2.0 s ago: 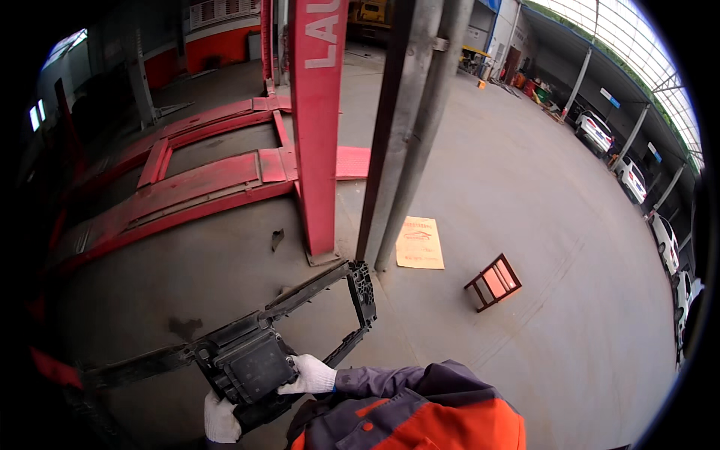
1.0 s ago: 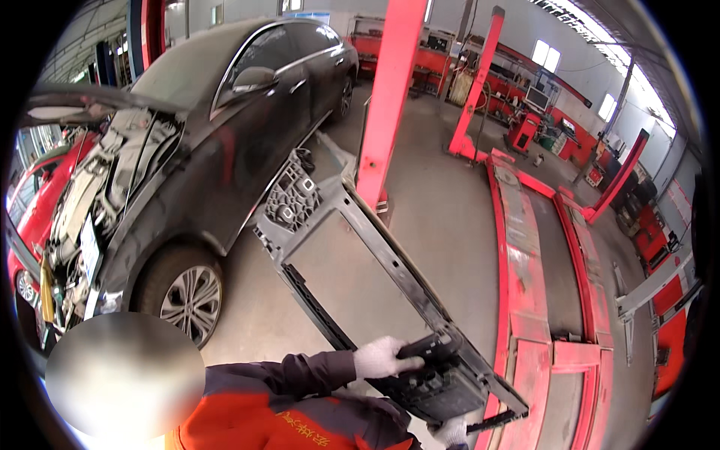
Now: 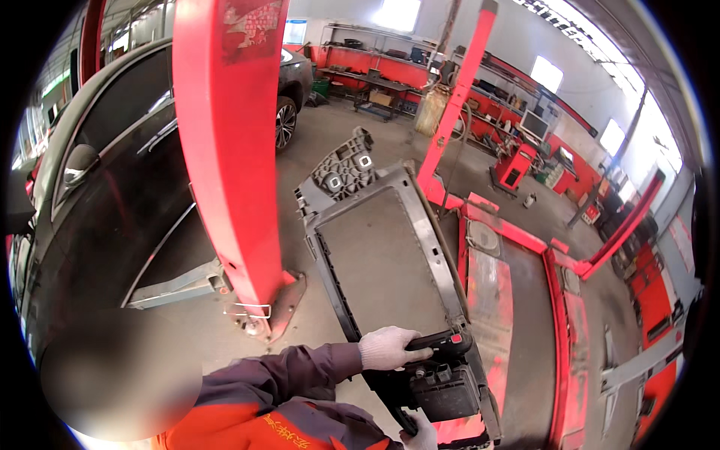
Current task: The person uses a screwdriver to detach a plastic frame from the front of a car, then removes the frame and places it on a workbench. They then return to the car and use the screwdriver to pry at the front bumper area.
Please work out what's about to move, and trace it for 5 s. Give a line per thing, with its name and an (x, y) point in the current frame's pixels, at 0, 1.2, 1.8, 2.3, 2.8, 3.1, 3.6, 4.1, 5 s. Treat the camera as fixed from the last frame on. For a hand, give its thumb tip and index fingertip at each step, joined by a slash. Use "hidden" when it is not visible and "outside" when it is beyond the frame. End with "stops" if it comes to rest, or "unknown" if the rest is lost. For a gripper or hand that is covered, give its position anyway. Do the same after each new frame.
black plastic frame with sensor module: (433, 377) (360, 103) (355, 90) (357, 79) (354, 76) (347, 70) (344, 66) (342, 61) (336, 60)
left hand: (431, 355)/(419, 349) (355, 101)/(349, 101) (352, 77)/(348, 80) (354, 71)/(353, 74) (352, 72)/(351, 75) (342, 68)/(343, 69) (339, 67)/(340, 67) (336, 65)/(335, 66) (329, 60)/(330, 62)
right hand: (400, 421)/(409, 409) (408, 161)/(412, 162) (383, 105)/(389, 97) (379, 86)/(380, 81) (375, 78)/(375, 75) (364, 71)/(364, 69) (358, 66)/(359, 64) (356, 61)/(357, 60) (347, 61)/(348, 60)

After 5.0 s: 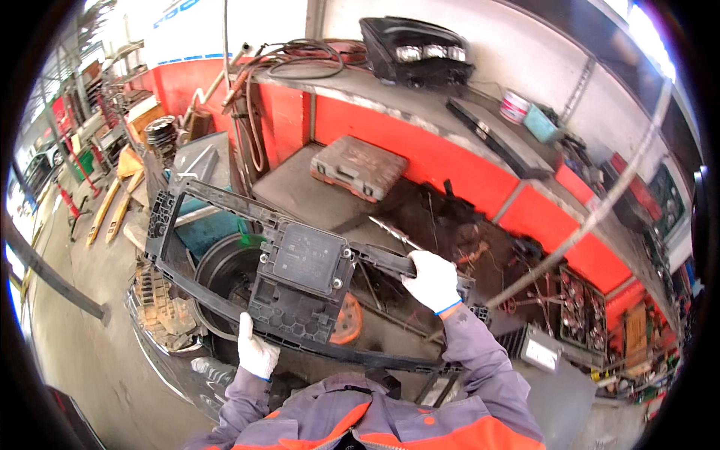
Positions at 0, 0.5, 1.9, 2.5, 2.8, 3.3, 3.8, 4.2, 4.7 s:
black plastic frame with sensor module: (302, 281) (337, 130) (459, 28) (478, 28) (481, 31) (482, 45) (485, 39) stops
left hand: (242, 312)/(259, 300) (241, 203)/(268, 179) (418, 28)/(427, 34) (456, 18)/(459, 26) (462, 22)/(466, 30) (464, 30)/(466, 38) (465, 27)/(467, 40) (420, 162)/(425, 163) (319, 326)/(316, 330)
right hand: (403, 275)/(411, 261) (473, 158)/(484, 128) (534, 56)/(544, 48) (542, 73)/(550, 69) (547, 74)/(551, 70) (544, 87)/(543, 85) (543, 70)/(547, 66) (564, 79)/(567, 69) (457, 342)/(461, 339)

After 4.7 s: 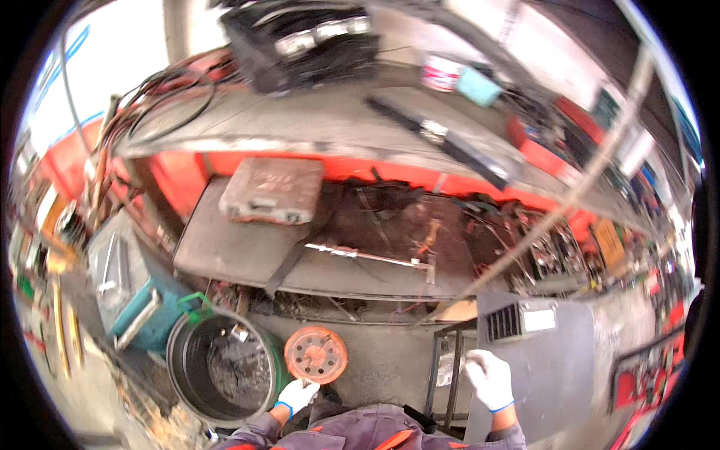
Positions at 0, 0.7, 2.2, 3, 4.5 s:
left hand: (316, 386)/(314, 389) outside unknown
right hand: (467, 365)/(468, 358) outside unknown

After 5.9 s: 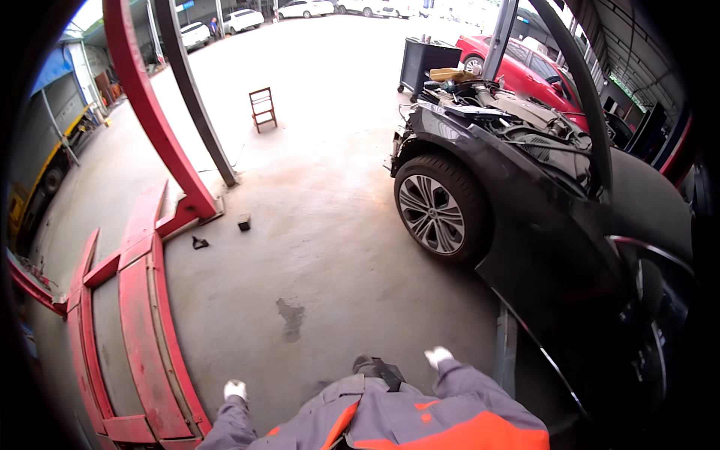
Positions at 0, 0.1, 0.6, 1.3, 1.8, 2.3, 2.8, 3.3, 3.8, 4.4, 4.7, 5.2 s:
left hand: (240, 385)/(240, 384) (262, 394)/(261, 393) (253, 231)/(252, 233) (285, 169)/(279, 175) (317, 113)/(313, 116) (354, 89)/(353, 91) (374, 97)/(372, 98) (435, 88)/(435, 89) (432, 102)/(432, 106) (400, 92)/(399, 93) (407, 100)/(406, 102) (404, 106)/(403, 108)
right hand: (423, 354)/(433, 354) (415, 302)/(424, 304) (411, 183)/(409, 188) (389, 91)/(387, 93) (396, 106)/(395, 109) (411, 92)/(408, 94) (435, 87)/(433, 89) (416, 110)/(413, 113) (371, 114)/(369, 113) (396, 132)/(396, 134) (407, 118)/(407, 119) (415, 115)/(416, 116)

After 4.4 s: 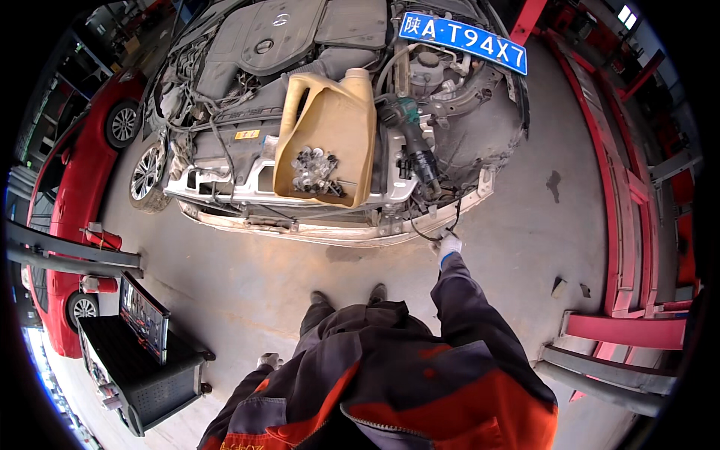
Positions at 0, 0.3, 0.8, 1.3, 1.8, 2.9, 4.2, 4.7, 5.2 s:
left hand: (278, 352)/(280, 354) (288, 323)/(289, 324) (327, 304)/(328, 305) (375, 333)/(375, 334) (344, 353)/(345, 352) (291, 394)/(292, 391) (233, 330)/(232, 332) (262, 363)/(264, 364) (240, 370)/(243, 373)
right hand: (440, 230)/(440, 229) (433, 216)/(433, 216) (459, 177)/(457, 177) (436, 180)/(437, 179) (451, 206)/(449, 216) (272, 270)/(279, 264) (370, 379)/(370, 381) (410, 365)/(412, 368) (349, 338)/(352, 340)

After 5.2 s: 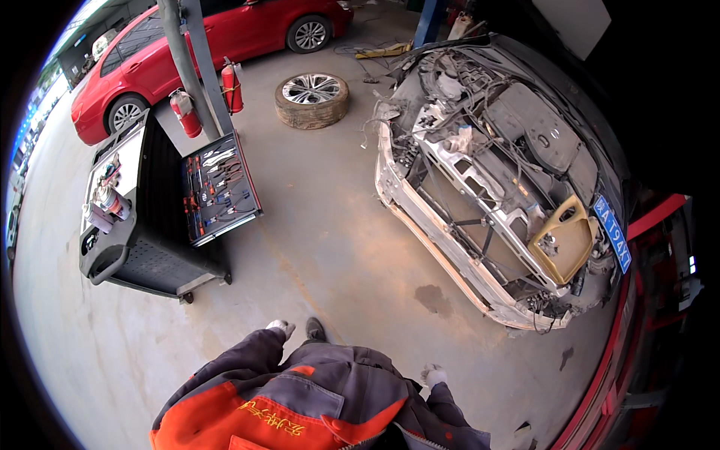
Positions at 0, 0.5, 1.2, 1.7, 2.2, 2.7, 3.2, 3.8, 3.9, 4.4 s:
thick black wiring harness with connector: hidden hidden (398, 150) (398, 150) (382, 139) (409, 126) (372, 106) (385, 82) stops
left hand: (293, 325)/(286, 329) (258, 301)/(255, 308) (268, 191)/(267, 207) (320, 141)/(321, 138) (358, 140)/(359, 141) (411, 114)/(411, 122) (404, 122)/(404, 126) (408, 112)/(409, 120) (405, 104)/(407, 113) (355, 88)/(353, 94)
right hand: (426, 364)/(424, 367) (401, 315)/(400, 320) (358, 181)/(360, 188) (377, 210)/(374, 217) (310, 219)/(305, 223) (347, 189)/(347, 194) (360, 157)/(363, 161) (374, 97)/(377, 105) (365, 112)/(369, 118) (370, 174)/(373, 180)

